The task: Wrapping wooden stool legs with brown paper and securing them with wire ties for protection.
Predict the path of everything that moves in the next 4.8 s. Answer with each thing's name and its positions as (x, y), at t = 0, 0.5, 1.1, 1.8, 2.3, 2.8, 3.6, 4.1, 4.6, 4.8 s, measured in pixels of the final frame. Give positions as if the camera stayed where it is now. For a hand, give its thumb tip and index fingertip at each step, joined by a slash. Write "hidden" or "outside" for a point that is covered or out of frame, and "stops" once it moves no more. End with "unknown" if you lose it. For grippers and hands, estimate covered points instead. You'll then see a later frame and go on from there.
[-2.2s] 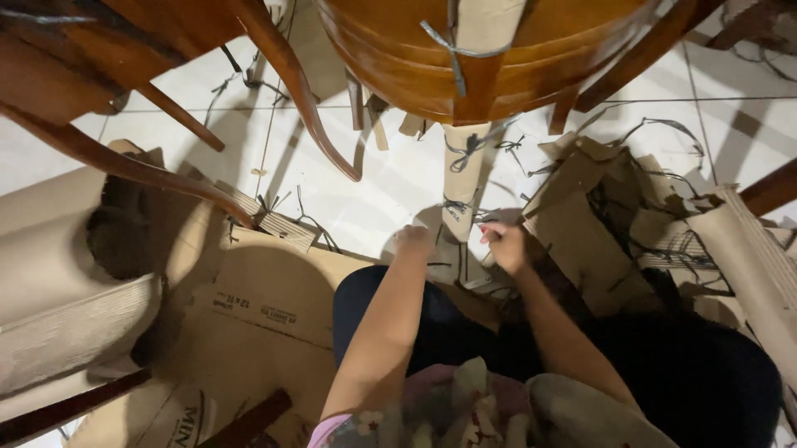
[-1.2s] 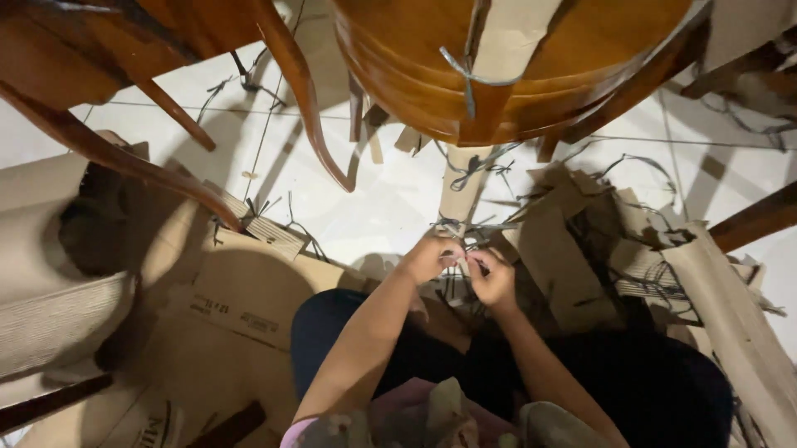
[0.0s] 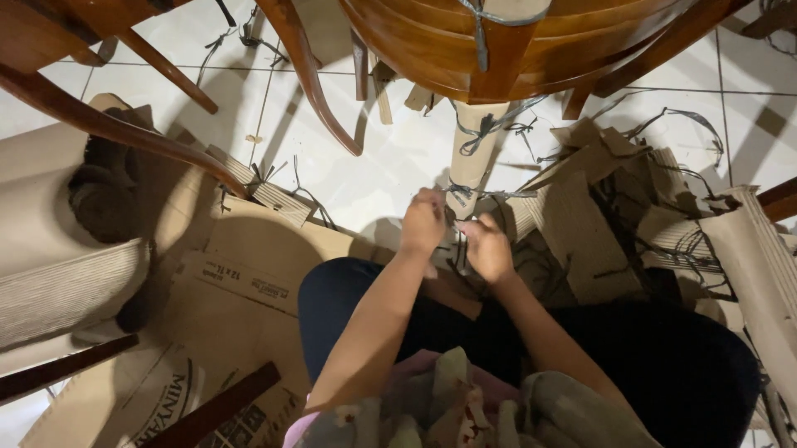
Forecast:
dark plastic tie: (452, 221) (456, 232) (465, 224) (472, 227) (468, 226) (464, 225) (465, 223) (465, 226) (464, 215) (465, 215)
left hand: (438, 209)/(438, 204) (445, 227)/(448, 225) (450, 228)/(452, 228) (468, 219)/(465, 215) (469, 220)/(465, 216) (463, 223)/(463, 218) (464, 216)/(463, 215) (465, 217)/(463, 217) (458, 214)/(460, 216) (454, 210)/(454, 212)
right hand: (468, 233)/(461, 230) (463, 229)/(459, 225) (486, 203)/(480, 203) (480, 235)/(474, 231) (475, 220)/(475, 215) (465, 217)/(465, 209) (460, 218)/(466, 221) (460, 235)/(468, 214) (475, 214)/(476, 211) (482, 211)/(480, 208)

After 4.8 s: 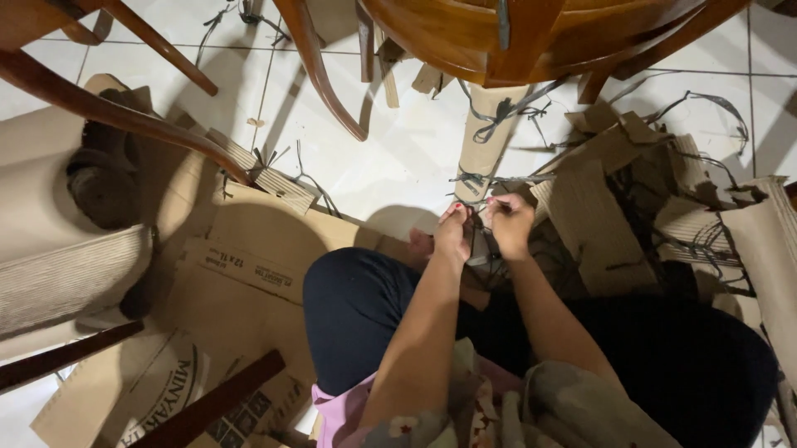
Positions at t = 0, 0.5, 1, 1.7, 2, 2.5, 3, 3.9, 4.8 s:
round wooden stool: (518, 27) (518, 27) (518, 27) outside outside outside outside outside outside
left hand: (463, 200)/(463, 202) (460, 193)/(462, 193) (460, 184)/(462, 181) (492, 211)/(468, 165) (504, 182)/(482, 156) (500, 175)/(485, 155) (454, 155)/(453, 151) (458, 178)/(448, 155) (440, 183)/(441, 151)
right hand: (493, 201)/(491, 198) (501, 211)/(503, 204) (503, 218)/(501, 212) (488, 172)/(512, 143) (476, 163)/(504, 138) (472, 163)/(499, 143) (438, 153)/(467, 139) (694, 2)/(681, 14) (631, 106)/(676, 89)

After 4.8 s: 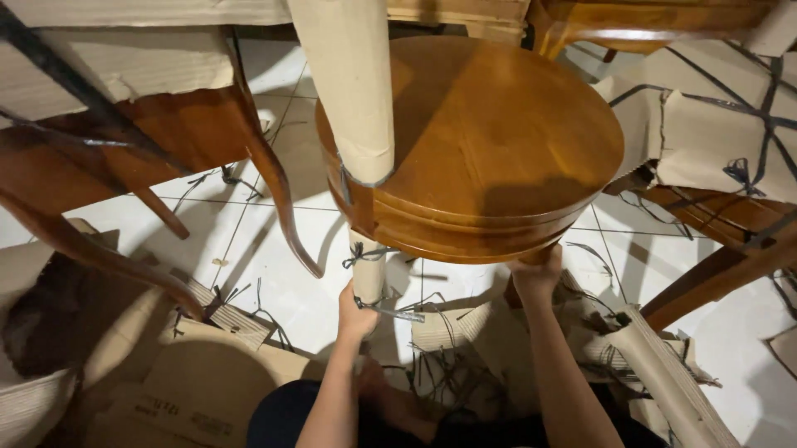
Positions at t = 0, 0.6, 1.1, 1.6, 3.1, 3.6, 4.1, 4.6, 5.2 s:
round wooden stool: (463, 156) (471, 160) (473, 167) (449, 196) (448, 224) stops
bunch of cardboard scraps and ties: (479, 333) (479, 333) (479, 333) (466, 352) (489, 381) (546, 352) (560, 348) (563, 363) (575, 344)
left hand: (378, 313)/(378, 287) (360, 293)/(357, 273) (353, 291)/(357, 270) (366, 304)/(340, 282) (420, 375)/(415, 355) (489, 383)/(486, 377) (482, 389)/(472, 397) (476, 400)/(463, 364) (448, 342)/(441, 349)
right hand: (512, 253)/(536, 243) (499, 285)/(541, 261) (508, 303)/(536, 300) (479, 369)/(498, 345) (500, 395)/(502, 400) (550, 343)/(541, 343) (476, 362)/(479, 351) (483, 356)/(484, 368) (486, 365)/(502, 382)

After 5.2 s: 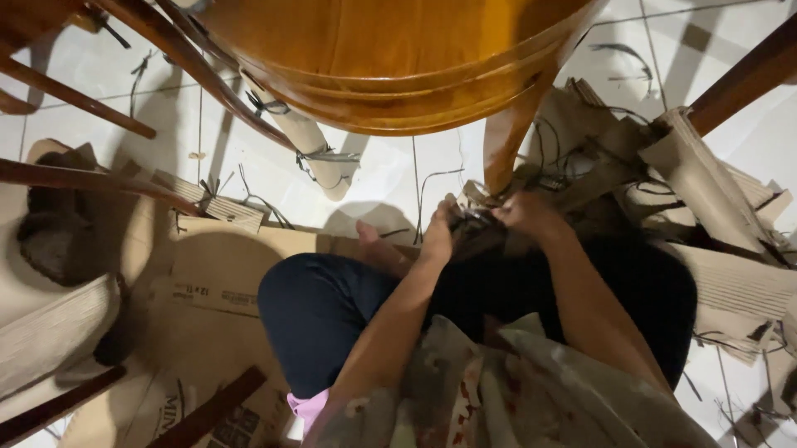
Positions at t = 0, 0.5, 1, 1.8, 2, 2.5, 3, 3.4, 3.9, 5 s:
round wooden stool: (401, 50) (396, 61) (391, 54) (408, 15) (408, 15) (408, 15) (408, 15) (408, 15) outside outside
small brown corrugated paper sheet: (479, 205) (473, 206) (475, 222) (492, 224) (495, 225) (489, 196) (517, 149) (491, 144) (515, 129) (455, 199)
left hand: (444, 197)/(442, 205) (475, 225)/(453, 200) (484, 218)/(474, 211) (477, 236)/(472, 234) (470, 227)/(470, 222) (446, 191)/(451, 187) (521, 193)/(511, 180) (302, 162)/(229, 147) (316, 140)/(284, 116) (296, 81)/(275, 70)
right hand: (489, 213)/(508, 227) (473, 181)/(503, 152) (471, 189)/(510, 155) (487, 197)/(504, 176) (511, 214)/(498, 196) (498, 174)/(492, 167) (506, 185)/(517, 150) (517, 140)/(531, 130) (486, 136)/(516, 104) (434, 190)/(463, 163)

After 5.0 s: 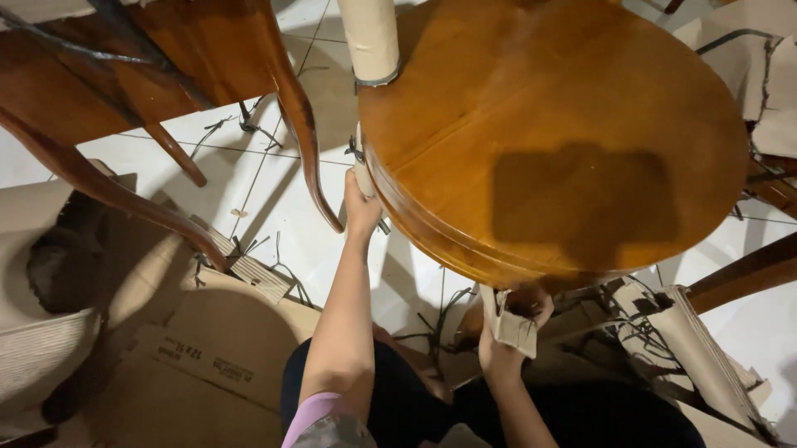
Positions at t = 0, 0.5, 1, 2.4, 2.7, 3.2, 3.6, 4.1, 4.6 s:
round wooden stool: (542, 147) (546, 147) (572, 220) stops
small brown corrugated paper sheet: (508, 320) (504, 315) (476, 291) (487, 314) (506, 295) (482, 274) (479, 283) stops
dark plastic tie: hidden hidden hidden (511, 359) (537, 305) (493, 298) (502, 299) (496, 311) (502, 312)
left hand: (386, 184)/(370, 171) (393, 177)/(369, 153) (411, 250)/(394, 213) (453, 299)/(460, 297) (504, 309)/(479, 267) (487, 282)/(471, 265) (476, 304)/(457, 264) (473, 302)/(455, 285) (474, 316)/(448, 288)
right hand: (486, 306)/(524, 290) (491, 304)/(492, 286) (496, 310)/(513, 318) (498, 347)/(532, 307) (507, 305)/(528, 314) (506, 281)/(509, 288) (493, 300)/(508, 304) (495, 332)/(506, 327) (505, 336)/(502, 337)

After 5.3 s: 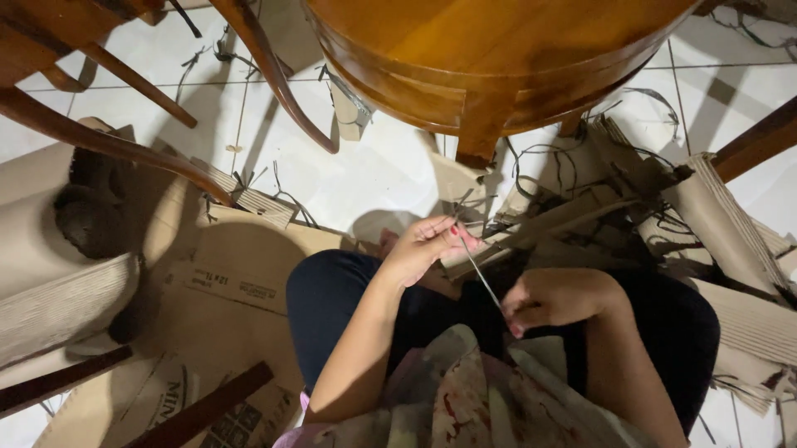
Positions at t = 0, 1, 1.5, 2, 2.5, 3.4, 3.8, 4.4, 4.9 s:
small brown corrugated paper sheet: (456, 193) (439, 206) (447, 200) (380, 161) (482, 206) (466, 184) (469, 179) stops
dark plastic tie: (483, 279) (626, 276) hidden hidden hidden (572, 235) (591, 272) (498, 172) hidden
left hand: (459, 227)/(464, 227) (444, 175)/(444, 166) (446, 200)/(430, 183) (383, 163)/(404, 155) (418, 181)/(449, 186) (451, 188)/(444, 175) (454, 186)/(437, 167) (462, 182)/(440, 167) (461, 175)/(441, 176)
right hand: (504, 326)/(510, 336) (597, 222)/(605, 245) (448, 238)/(463, 227) (452, 242)/(452, 240) (450, 235)/(470, 224) (572, 205)/(562, 187) (610, 227)/(596, 190) (513, 164)/(518, 166) (503, 162)/(501, 156)

